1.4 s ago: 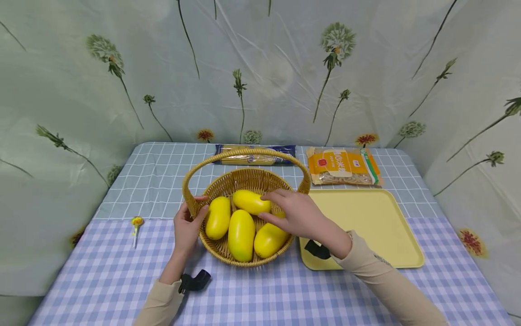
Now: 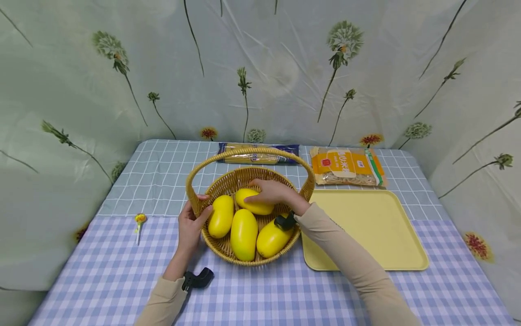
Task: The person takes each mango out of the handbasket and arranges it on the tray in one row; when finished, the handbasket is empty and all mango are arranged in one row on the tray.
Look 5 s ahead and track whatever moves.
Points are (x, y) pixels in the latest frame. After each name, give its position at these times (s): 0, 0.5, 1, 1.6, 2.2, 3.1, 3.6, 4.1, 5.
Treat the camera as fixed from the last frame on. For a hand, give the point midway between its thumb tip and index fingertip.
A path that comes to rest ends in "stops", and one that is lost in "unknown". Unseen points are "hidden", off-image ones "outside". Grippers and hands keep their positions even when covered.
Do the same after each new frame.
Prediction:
yellow mango: (255, 201) (254, 201) (255, 200) (253, 195) (259, 200) (288, 216) (317, 216) (333, 218) (330, 226)
right hand: (244, 193) (241, 194) (244, 193) (242, 188) (249, 192) (283, 210) (316, 211) (333, 211) (324, 214)

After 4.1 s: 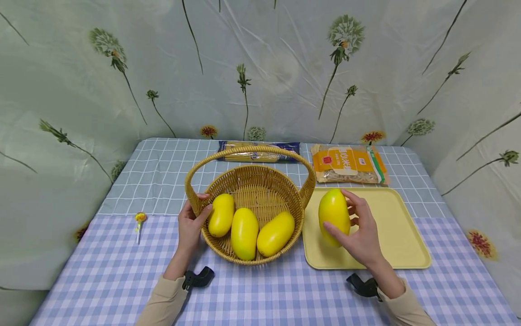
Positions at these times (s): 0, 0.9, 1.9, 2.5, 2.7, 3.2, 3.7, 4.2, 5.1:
yellow mango: (335, 216) (331, 225) (325, 227) stops
right hand: (334, 210) (325, 213) (318, 215) (320, 213) (322, 214) (325, 215) (316, 217) (284, 221) (263, 226)

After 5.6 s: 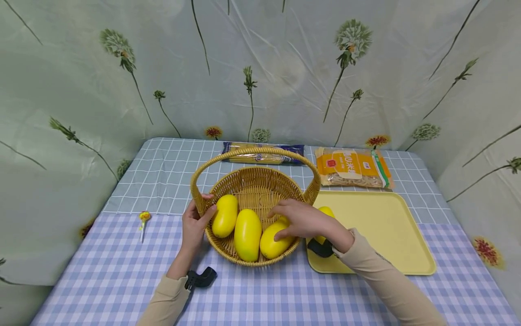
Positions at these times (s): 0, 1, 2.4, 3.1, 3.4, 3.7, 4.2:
yellow mango: (278, 236) (277, 239) (277, 236) (275, 234) (274, 233) (273, 233) (269, 222)
right hand: (268, 229) (265, 239) (268, 239) (267, 235) (266, 235) (263, 234) (260, 220)

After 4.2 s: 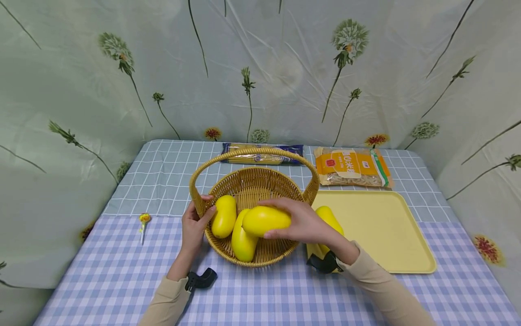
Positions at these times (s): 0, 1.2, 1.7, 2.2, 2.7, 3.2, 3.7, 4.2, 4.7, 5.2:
yellow mango: (268, 222) (294, 225) (323, 222) (346, 218) (357, 214) (356, 218) (355, 222) stops
right hand: (259, 220) (288, 225) (321, 220) (347, 213) (358, 206) (358, 209) (356, 213) (354, 216) (356, 217) (359, 219)

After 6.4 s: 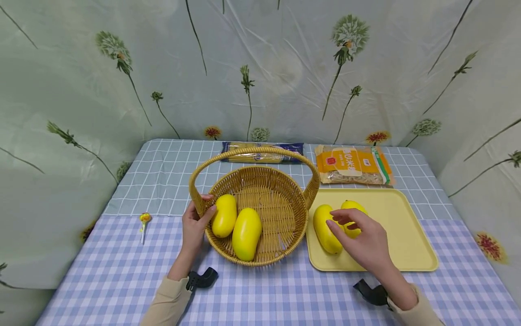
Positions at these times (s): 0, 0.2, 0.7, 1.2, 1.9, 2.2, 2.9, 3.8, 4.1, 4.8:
yellow mango: (247, 234) (247, 234) (247, 234) (247, 234) (247, 233) (249, 231) (249, 229) (255, 219) (256, 219) (258, 214)
right hand: (329, 222) (311, 224) (271, 227) (254, 221) (245, 220) (243, 219) (241, 218) (241, 213) (241, 214) (244, 209)

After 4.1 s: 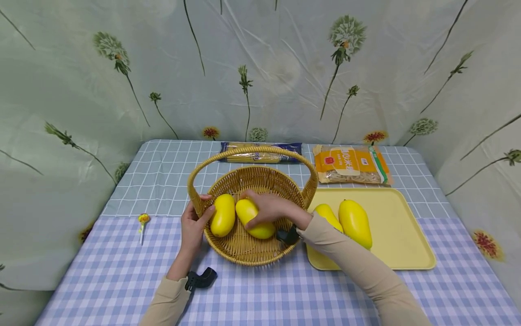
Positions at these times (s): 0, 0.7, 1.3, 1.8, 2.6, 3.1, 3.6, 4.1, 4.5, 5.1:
yellow mango: (255, 219) (256, 214) (263, 211) (273, 214) (304, 214) (335, 208) (362, 201) (377, 199) (383, 198) (385, 203)
right hand: (240, 214) (243, 209) (250, 204) (266, 206) (305, 213) (338, 205) (366, 198) (381, 196) (389, 195) (391, 198)

